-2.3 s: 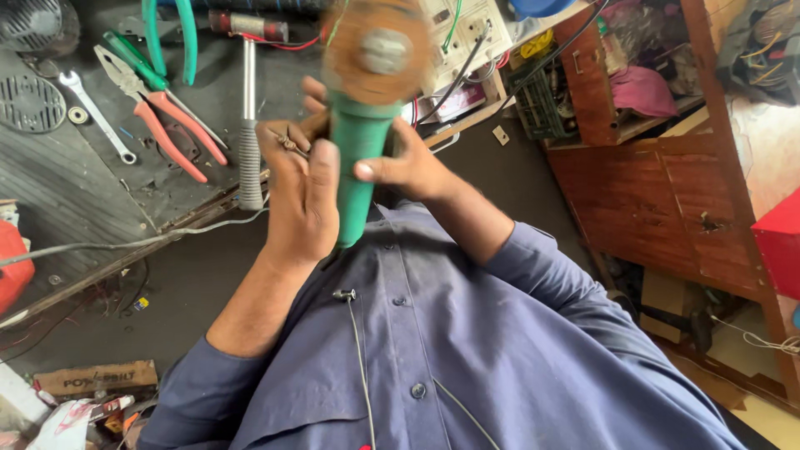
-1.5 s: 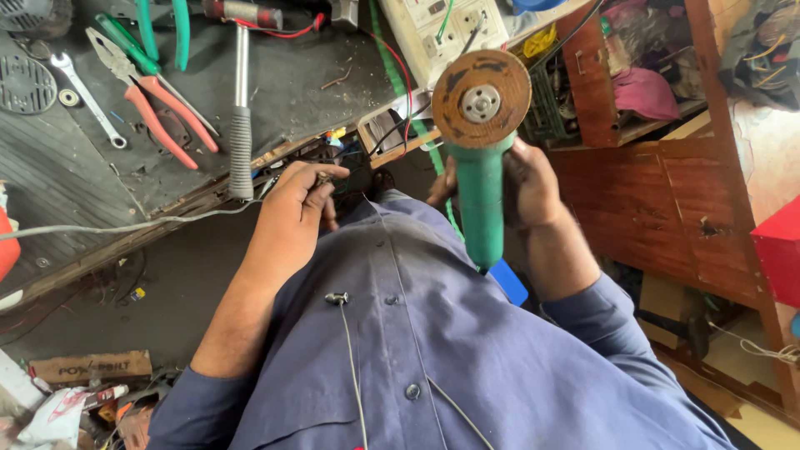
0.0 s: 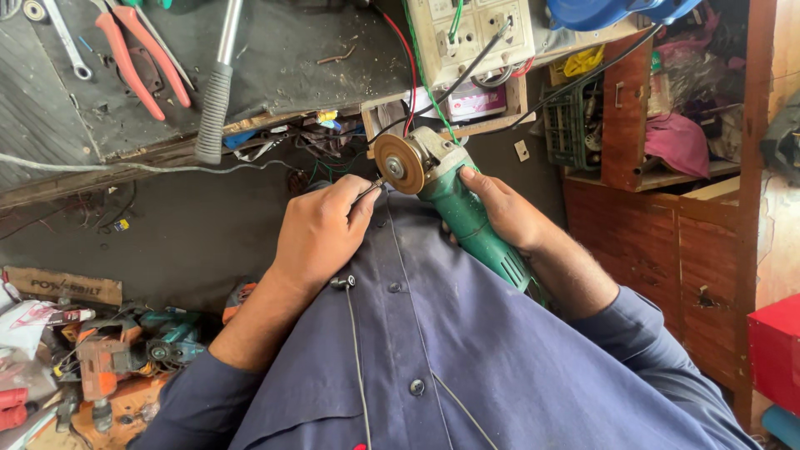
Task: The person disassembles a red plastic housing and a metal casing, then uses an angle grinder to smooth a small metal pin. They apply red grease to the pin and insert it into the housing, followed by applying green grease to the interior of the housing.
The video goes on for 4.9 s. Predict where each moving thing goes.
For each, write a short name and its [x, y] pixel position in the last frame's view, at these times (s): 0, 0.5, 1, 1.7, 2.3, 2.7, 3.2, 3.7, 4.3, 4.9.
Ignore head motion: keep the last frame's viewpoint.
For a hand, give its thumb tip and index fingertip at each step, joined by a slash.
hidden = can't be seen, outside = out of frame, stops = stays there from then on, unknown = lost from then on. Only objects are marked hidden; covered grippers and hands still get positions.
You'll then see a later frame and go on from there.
green angle grinder: [452, 200] [452, 196] [453, 198] [458, 201] [469, 214] [466, 217] [460, 215] stops
small metal pin: [370, 189] [374, 185] [378, 188] [378, 189] [370, 212] [372, 220] [376, 206] [378, 210] [379, 207] [379, 203]
left hand: [377, 193]/[366, 189] [382, 190]/[367, 189] [385, 194]/[368, 195] [381, 194]/[370, 193] [368, 211]/[369, 213] [374, 223]/[371, 218] [379, 217]/[377, 219] [381, 219]/[377, 218] [383, 215]/[378, 214] [382, 212]/[380, 209]
right hand: [469, 169]/[441, 203] [468, 167]/[441, 201] [470, 169]/[440, 202] [475, 170]/[444, 202] [504, 180]/[452, 207] [500, 183]/[450, 211] [487, 180]/[445, 203] [486, 183]/[444, 208] [487, 178]/[445, 204] [487, 176]/[447, 197]

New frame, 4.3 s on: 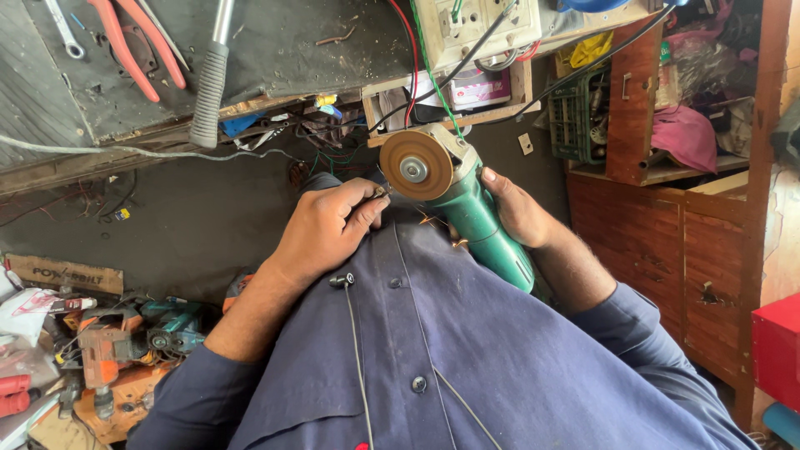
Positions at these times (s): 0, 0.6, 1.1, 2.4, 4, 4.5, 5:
green angle grinder: [461, 201] [462, 200] [461, 200] [465, 205] [344, 191] [336, 171] [359, 156]
right hand: [489, 166]/[446, 193] [489, 164]/[448, 186] [488, 163]/[445, 188] [496, 169]/[451, 195] [373, 150]/[319, 188] [376, 146]/[325, 208] [400, 131]/[342, 174]

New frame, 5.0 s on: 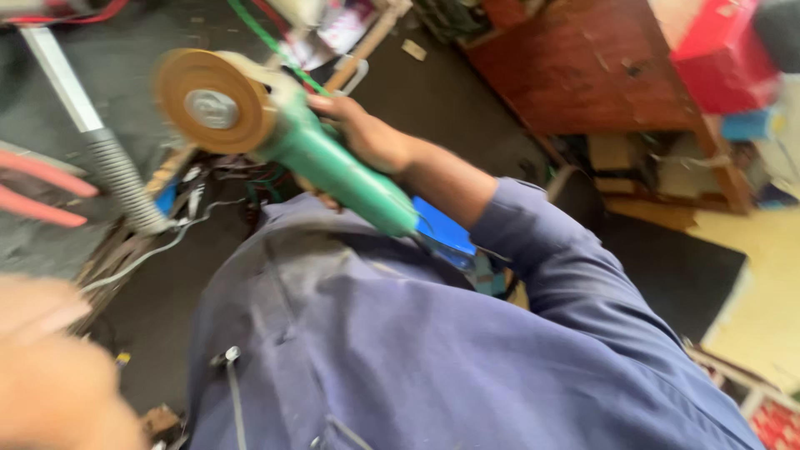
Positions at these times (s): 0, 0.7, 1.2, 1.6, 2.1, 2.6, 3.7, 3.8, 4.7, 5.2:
green angle grinder: [298, 141] [354, 104] [349, 96] [353, 92] [353, 88] [351, 91] [388, 122] stops
small metal pin: hidden [232, 120] [265, 111] [288, 105] [284, 110] hidden [318, 160] [318, 160] [323, 159] [324, 156]
left hand: [71, 291]/[81, 275] [239, 140]/[212, 115] [270, 110]/[258, 111] [282, 111]/[273, 110] [276, 114]/[265, 118] [281, 116]/[274, 113] [321, 169]/[332, 180] [324, 168]/[332, 180] stops
right hand: [316, 94]/[294, 168] [355, 50]/[331, 109] [343, 41]/[325, 108] [347, 38]/[332, 105] [351, 34]/[333, 102] [348, 38]/[338, 105] [383, 77]/[373, 131] [384, 77]/[374, 130] [385, 76]/[375, 131] [384, 76]/[362, 107]

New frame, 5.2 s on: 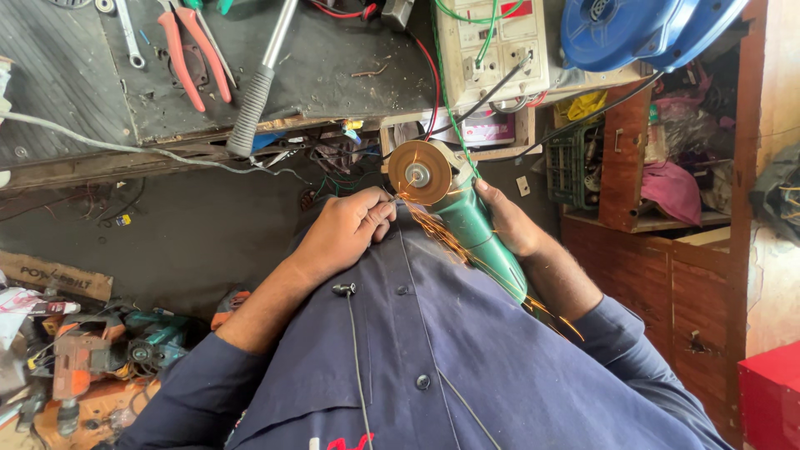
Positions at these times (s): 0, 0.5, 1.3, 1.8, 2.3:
green angle grinder: [459, 215] [461, 212] [459, 215] [458, 215] [516, 195]
small metal pin: [392, 199] [392, 194] [391, 200] [391, 199] [373, 215]
left hand: [390, 207]/[385, 218] [389, 203]/[384, 216] [387, 205]/[382, 219] [386, 203]/[382, 219] [375, 212]/[381, 227]
right hand: [482, 182]/[449, 189] [481, 179]/[447, 187] [478, 178]/[442, 185] [480, 180]/[445, 190] [550, 171]/[480, 186]

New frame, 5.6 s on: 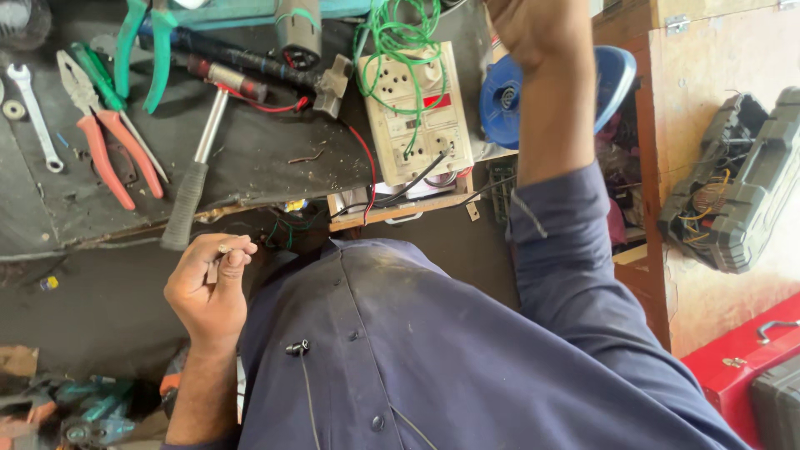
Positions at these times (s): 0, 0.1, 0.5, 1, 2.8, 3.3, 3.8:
small metal pin: [221, 251] [225, 248] [242, 246] [211, 275] outside outside hidden
left hand: [239, 245]/[243, 241] [243, 244]/[247, 238] [259, 242]/[263, 238] [227, 271]/[231, 266] outside outside outside

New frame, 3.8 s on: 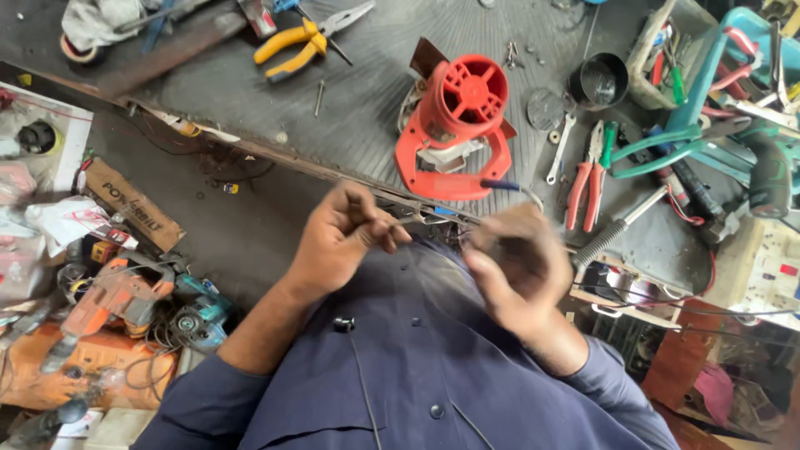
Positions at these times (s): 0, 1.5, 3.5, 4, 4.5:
small metal pin: hidden [512, 117] [517, 130] [518, 130] [521, 136]
left hand: [383, 220]/[370, 215] [332, 96]/[332, 58] unknown
right hand: [474, 262]/[501, 225] [506, 128]/[543, 98] [520, 137]/[566, 119] [521, 136]/[567, 117] [526, 138]/[573, 126]

